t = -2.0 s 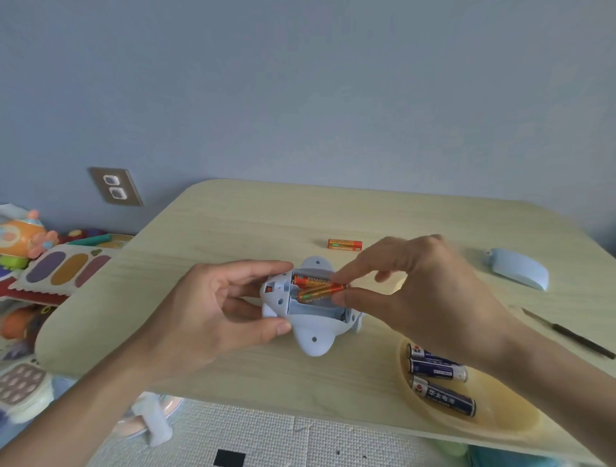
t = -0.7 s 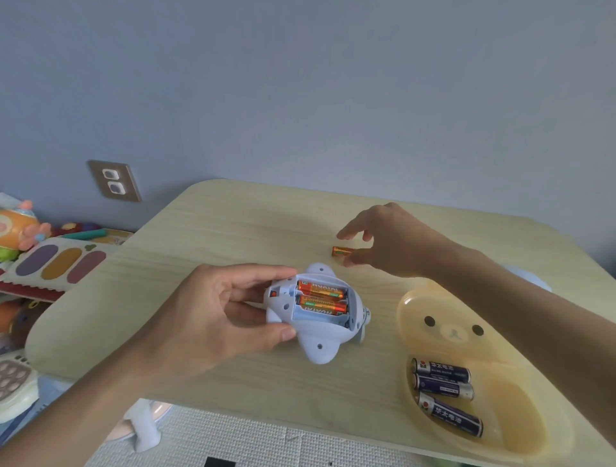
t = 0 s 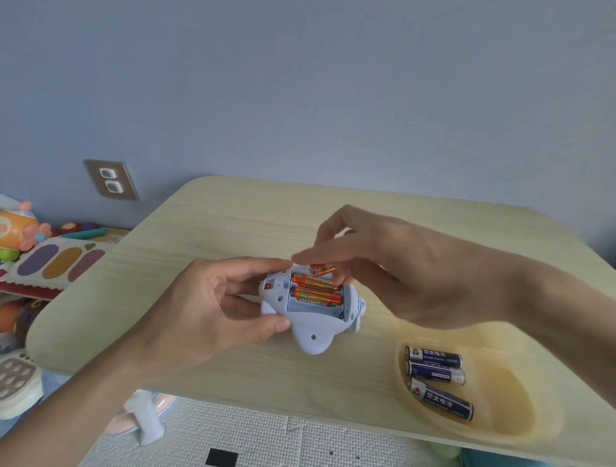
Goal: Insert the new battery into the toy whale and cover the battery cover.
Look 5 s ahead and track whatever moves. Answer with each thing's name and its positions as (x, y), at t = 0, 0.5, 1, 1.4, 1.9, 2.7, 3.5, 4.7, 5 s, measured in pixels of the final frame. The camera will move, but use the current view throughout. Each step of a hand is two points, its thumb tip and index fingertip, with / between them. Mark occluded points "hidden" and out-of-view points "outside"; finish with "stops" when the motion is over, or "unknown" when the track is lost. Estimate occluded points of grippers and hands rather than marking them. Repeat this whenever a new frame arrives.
light blue toy whale: (312, 304) (309, 308) (308, 319) (308, 321) (311, 304) (311, 303) (311, 314) (310, 312) (308, 306)
orange AA battery: (318, 297) (309, 298) (302, 297) (297, 296) (314, 297) (313, 297) hidden hidden hidden
orange AA battery: (323, 269) (304, 275) (326, 316) (321, 315) (315, 313) (315, 312) hidden hidden hidden
light blue battery cover: (516, 272) (516, 272) (516, 272) (516, 272) (516, 272) (527, 271) (304, 287) (319, 297) (320, 291)
left hand: (282, 330)/(291, 266) (284, 326)/(295, 267) (282, 331)/(290, 267) (280, 331)/(288, 267) (275, 333)/(290, 265) (271, 334)/(289, 268) (283, 327)/(300, 276) (285, 291)/(289, 267) (291, 333)/(290, 272)
right hand: (340, 261)/(292, 256) (317, 277)/(293, 263) (308, 302)/(297, 300) (310, 303)/(305, 313) (476, 236)/(463, 208) (522, 290)/(512, 263) (303, 313)/(300, 265) (317, 326)/(313, 285) (318, 315)/(314, 268)

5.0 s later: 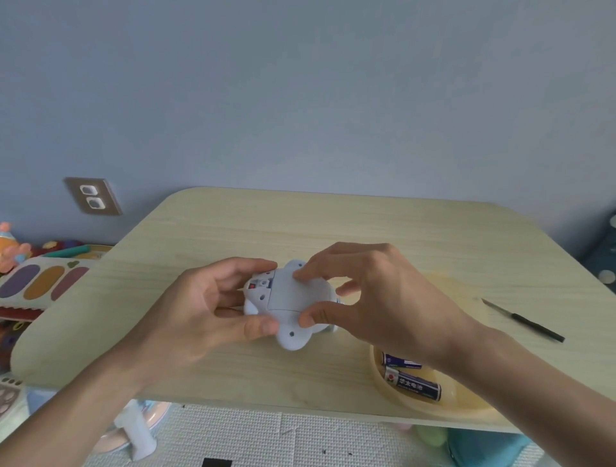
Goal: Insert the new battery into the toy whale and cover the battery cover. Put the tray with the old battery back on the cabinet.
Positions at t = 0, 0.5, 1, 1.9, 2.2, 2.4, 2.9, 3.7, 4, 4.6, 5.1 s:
light blue toy whale: (290, 306) (282, 266) (285, 255) (285, 255) (285, 255) (285, 255) (285, 255) (285, 255) (285, 255) (285, 255) hidden
light blue battery cover: (297, 291) (288, 256) (290, 254) (293, 250) (293, 250) (293, 250) (293, 250) (293, 250) (293, 250) hidden hidden
yellow bear-face plastic box: (433, 374) (433, 374) (448, 346) (478, 358) (467, 359) (464, 359) (464, 353) outside hidden hidden hidden
small black screwdriver: (526, 322) (526, 322) (526, 322) (526, 322) (526, 322) (526, 322) (531, 320) outside hidden hidden hidden
left hand: (275, 333)/(272, 276) (263, 277)/(268, 236) (345, 278)/(341, 255) (389, 315)/(393, 303) (408, 376)/(404, 309) (411, 386)/(405, 312) (464, 416)/(435, 292) outside unknown
right hand: (297, 313)/(293, 270) (476, 284)/(465, 256) (490, 306)/(478, 295) (523, 334)/(514, 328) (523, 387)/(478, 318) (515, 396)/(476, 325) (529, 336)/(526, 319) outside unknown

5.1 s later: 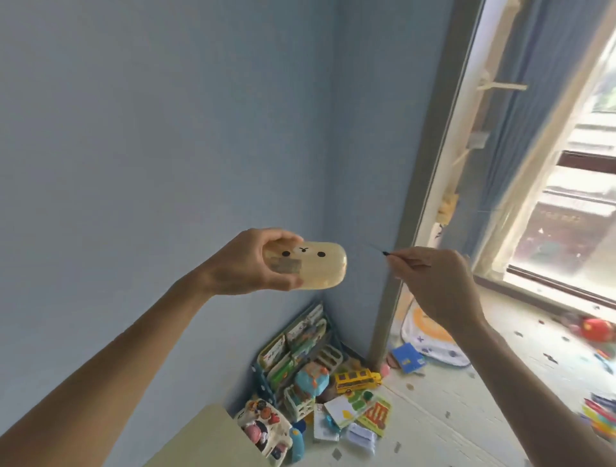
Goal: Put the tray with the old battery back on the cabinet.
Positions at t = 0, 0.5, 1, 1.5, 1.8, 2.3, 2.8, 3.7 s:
yellow bear-face plastic box: (306, 265) (547, 228) (571, 198) (577, 171) (580, 155) (532, 140) (480, 138) (461, 150)
small black screwdriver: (385, 253) outside outside outside outside (563, 135) (491, 131) (463, 144)
left hand: (299, 281)/(299, 241) (551, 240)/(539, 209) (567, 203)/(572, 182) (574, 174)/(577, 161) (584, 158)/(576, 149) (535, 144)/(528, 135) (487, 140)/(473, 135) (464, 151)/(454, 145)
right hand: (393, 256)/(389, 256) outside outside outside outside (567, 138)/(566, 140) (491, 131)/(490, 134) (466, 147)/(465, 149)

